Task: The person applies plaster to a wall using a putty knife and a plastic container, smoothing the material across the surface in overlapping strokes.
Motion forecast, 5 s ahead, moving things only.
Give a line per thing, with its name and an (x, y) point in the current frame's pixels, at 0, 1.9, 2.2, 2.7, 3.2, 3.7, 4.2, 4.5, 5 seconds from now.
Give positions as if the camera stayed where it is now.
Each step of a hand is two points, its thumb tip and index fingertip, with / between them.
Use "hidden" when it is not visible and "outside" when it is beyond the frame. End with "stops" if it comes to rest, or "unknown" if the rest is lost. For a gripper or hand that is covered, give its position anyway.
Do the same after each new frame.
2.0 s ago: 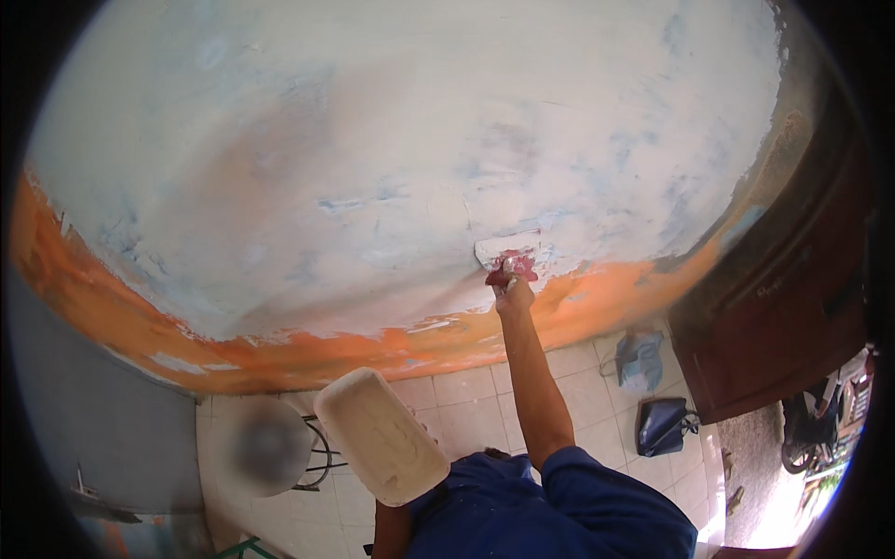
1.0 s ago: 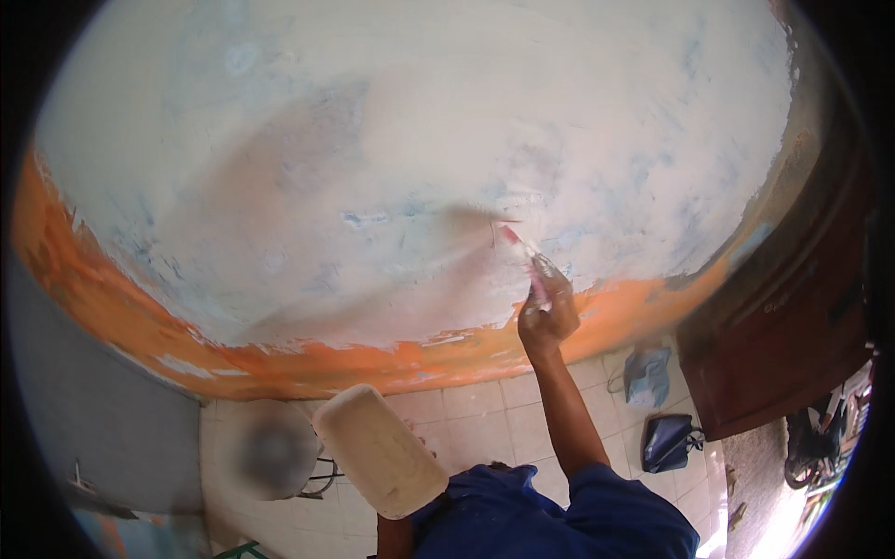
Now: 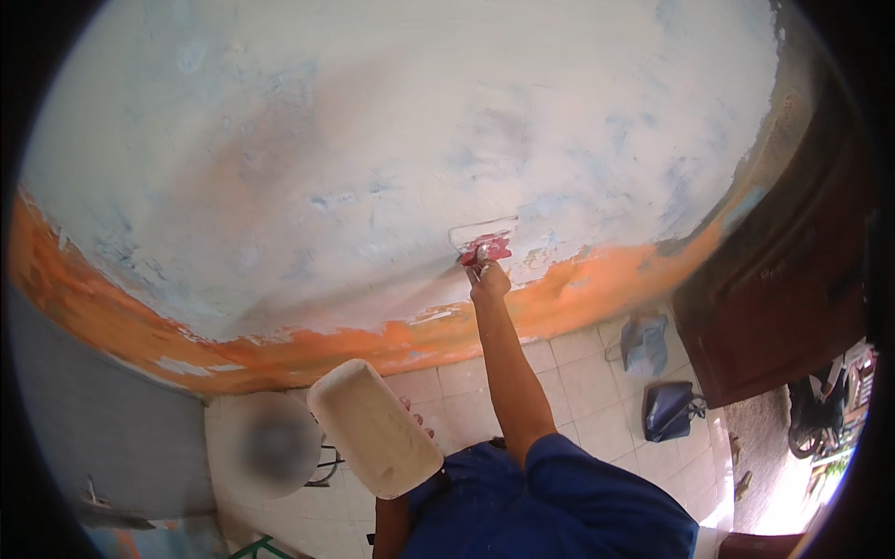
red putty knife: (484, 242) (514, 250) (536, 276) (531, 243) (555, 256) (544, 254) (566, 288) (579, 185) (550, 222)
beige rectangular plastic container: (375, 428) (382, 430) (396, 444) (397, 442) (403, 446) (408, 439) (410, 449) (400, 446) (401, 447)
left hand: (356, 433)/(399, 403) (368, 435)/(408, 407) (380, 443)/(419, 415) (376, 447)/(415, 415) (388, 449)/(424, 419) (387, 443)/(420, 411) (394, 456)/(432, 421) (384, 451)/(421, 418) (378, 449)/(418, 418)
right hand: (484, 250)/(481, 254) (510, 257)/(509, 260) (530, 291)/(531, 287) (530, 247)/(527, 250) (553, 270)/(551, 266) (547, 253)/(544, 258) (569, 305)/(574, 293) (571, 229)/(571, 202) (546, 244)/(542, 230)

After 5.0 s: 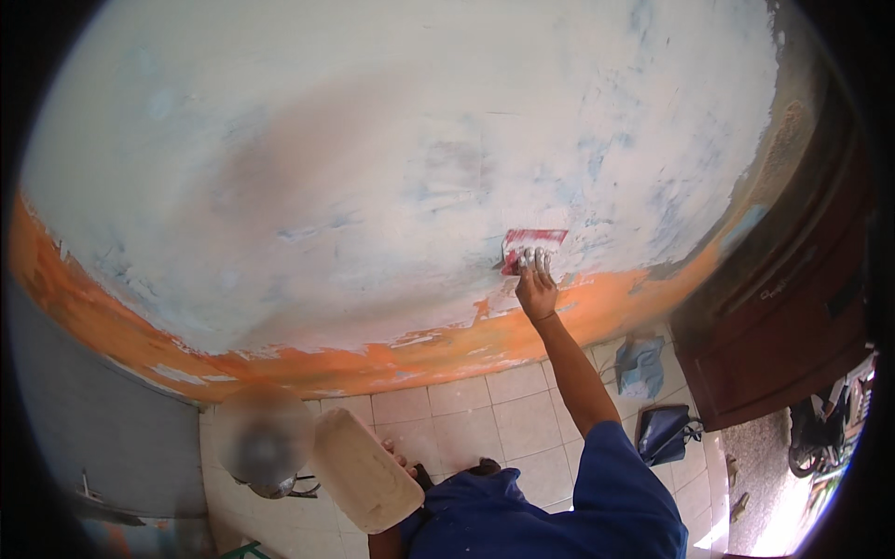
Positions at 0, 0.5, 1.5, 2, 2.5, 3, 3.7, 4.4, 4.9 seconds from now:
red putty knife: (531, 249) (532, 299) (508, 310) (525, 247) (514, 309) (536, 278) (515, 297) (491, 323) (478, 230)
beige rectangular plastic container: (365, 470) (384, 476) (380, 484) (372, 483) (375, 482) (387, 485) (412, 479) (376, 471) (373, 476)
left hand: (343, 469)/(383, 443) (368, 474)/(412, 450) (363, 482)/(403, 459) (351, 488)/(392, 459) (359, 483)/(400, 461) (369, 488)/(411, 463) (396, 479)/(437, 454) (358, 468)/(395, 442) (354, 479)/(394, 449)
right hand: (528, 271)/(522, 257) (541, 321)/(535, 313) (516, 329)/(509, 318) (516, 271)/(517, 259) (517, 327)/(517, 321) (534, 305)/(533, 296) (516, 320)/(513, 310) (493, 339)/(489, 332) (477, 262)/(474, 257)

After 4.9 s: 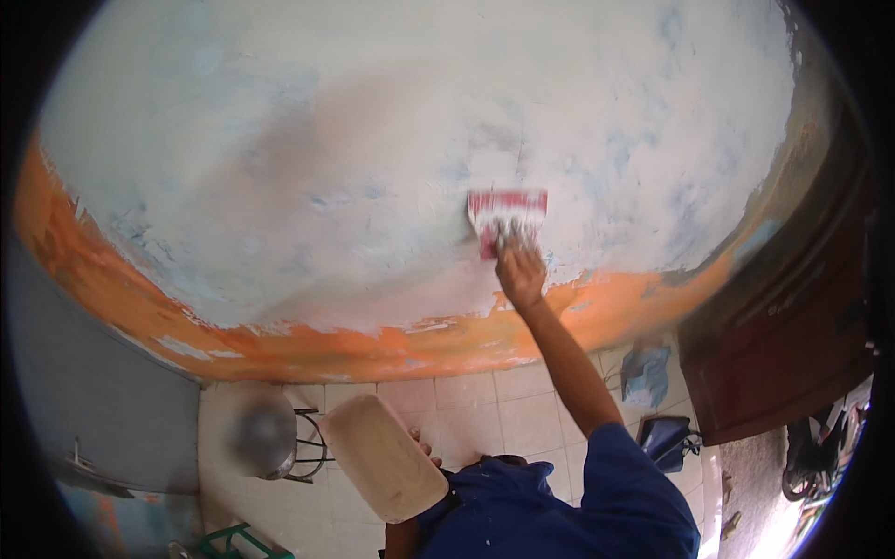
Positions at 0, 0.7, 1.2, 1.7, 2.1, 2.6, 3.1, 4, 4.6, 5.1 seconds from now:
red putty knife: (506, 219) (528, 309) (528, 219) (503, 204) (495, 264) (501, 263) (472, 210) (482, 311) (539, 201) (529, 245)
beige rectangular plastic container: (383, 457) (390, 462) (375, 442) (355, 427) (362, 432) (352, 441) (341, 442) (341, 449) (344, 440) (355, 436)
left hand: (363, 459)/(407, 430) (369, 462)/(411, 437) (352, 441)/(396, 418) (335, 427)/(383, 409) (346, 425)/(387, 410) (337, 439)/(380, 424) (332, 437)/(368, 420) (331, 441)/(363, 425) (332, 436)/(369, 420) (345, 433)/(384, 419)
right hand: (503, 250)/(500, 245) (544, 326)/(545, 310) (523, 253)/(526, 223) (493, 238)/(485, 202) (486, 290)/(482, 267) (493, 296)/(490, 272) (463, 242)/(452, 212) (477, 330)/(472, 312) (532, 225)/(529, 201) (520, 274)/(513, 246)

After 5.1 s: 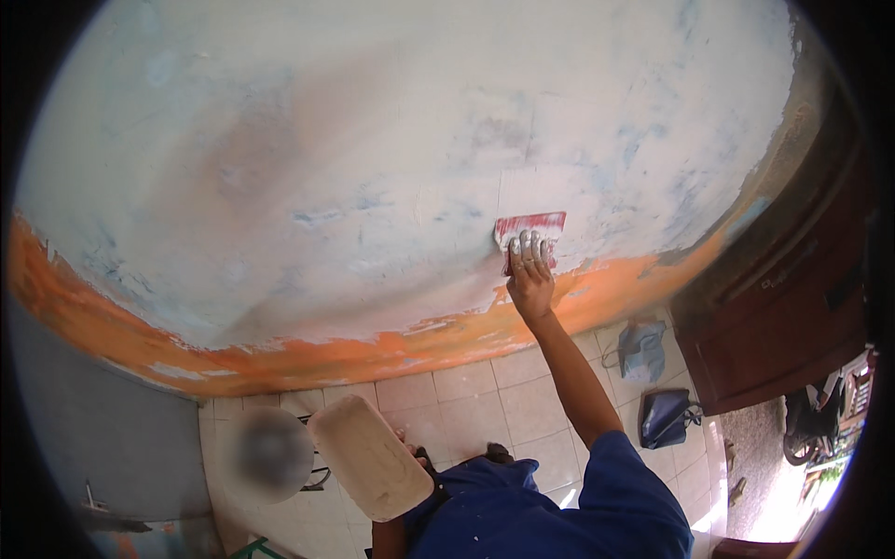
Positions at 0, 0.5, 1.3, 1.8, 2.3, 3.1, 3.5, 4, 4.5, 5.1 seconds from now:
red putty knife: (529, 238) (515, 314) (512, 225) (524, 312) (550, 199) (530, 312) (586, 191) (563, 237) (564, 248) (513, 305)
beige rectangular plastic container: (369, 457) (377, 462) (367, 469) (370, 468) (380, 462) (398, 466) (402, 470) (407, 471) (406, 476) (393, 480)
left hand: (358, 455)/(396, 435) (360, 461)/(402, 437) (352, 472)/(393, 444) (354, 466)/(394, 440) (369, 457)/(410, 433) (378, 461)/(421, 435) (386, 465)/(425, 442) (391, 466)/(425, 440) (391, 475)/(429, 449) (375, 480)/(414, 452)
right hand: (521, 269)/(513, 241) (510, 329)/(503, 312) (506, 259)/(498, 234) (518, 334)/(515, 317) (536, 231)/(532, 199) (524, 328)/(518, 313) (577, 221)/(572, 194) (557, 267)/(547, 242) (554, 284)/(553, 261) (507, 332)/(497, 316)

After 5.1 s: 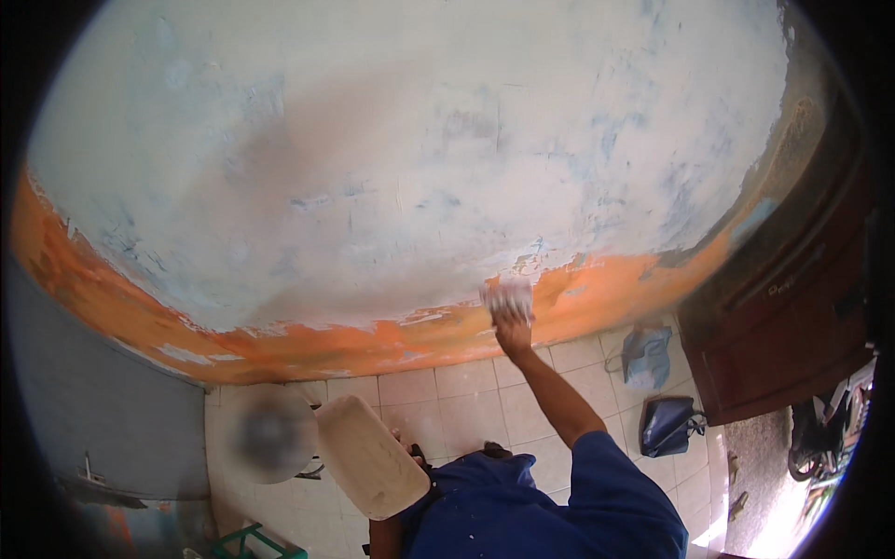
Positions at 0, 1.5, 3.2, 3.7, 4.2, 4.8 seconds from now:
red putty knife: (508, 300) (478, 338) (541, 367) (542, 275) (541, 256) (561, 316)
beige rectangular plastic container: (371, 457) (346, 449) (419, 442) (378, 440) (396, 430) (421, 447)
left hand: (354, 456)/(394, 432) (332, 451)/(368, 429) (385, 445)/(423, 419) (356, 453)/(379, 423) (374, 444)/(396, 408) (400, 460)/(421, 426)
right hand: (500, 327)/(492, 311) (467, 350)/(462, 342) (558, 363)/(551, 354) (555, 267)/(551, 267) (554, 249)/(556, 245) (574, 330)/(571, 310)

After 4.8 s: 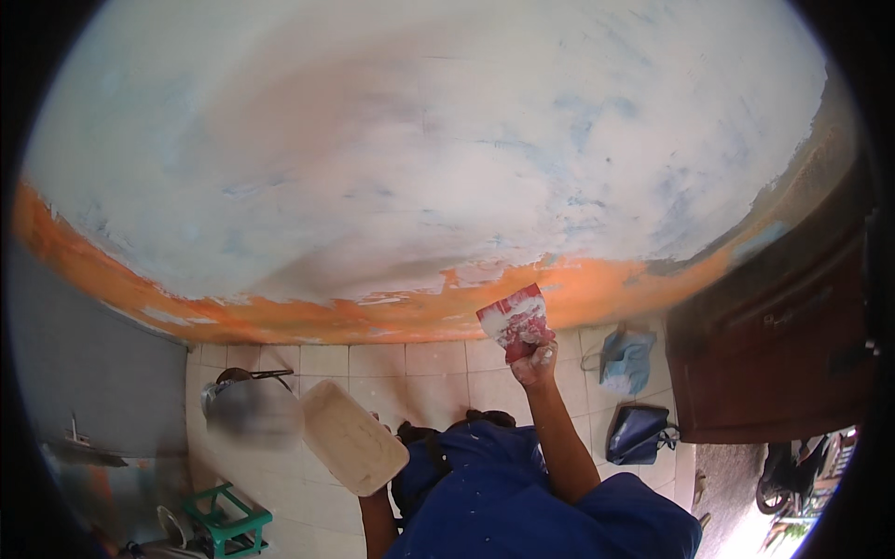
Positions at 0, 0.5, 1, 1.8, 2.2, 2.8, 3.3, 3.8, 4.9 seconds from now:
red putty knife: (516, 321) (520, 327) (510, 331) (517, 261) (524, 259) (533, 252) (569, 274) (535, 302) (569, 280)
beige rectangular plastic container: (352, 437) (363, 430) (364, 431) (368, 417) (364, 417) (355, 434) (362, 438) (368, 424) (364, 429)
left hand: (330, 447)/(356, 415) (339, 439)/(367, 409) (340, 441)/(363, 413) (342, 423)/(374, 393) (342, 425)/(369, 395) (331, 446)/(363, 411) (341, 445)/(372, 412) (345, 433)/(372, 402) (346, 434)/(376, 403)
right hand: (528, 339)/(529, 316) (519, 347)/(519, 332) (508, 358)/(509, 345) (533, 270)/(524, 263) (540, 256)/(540, 251) (555, 243)/(558, 245) (577, 303)/(575, 302) (550, 308)/(547, 306) (579, 307)/(578, 308)

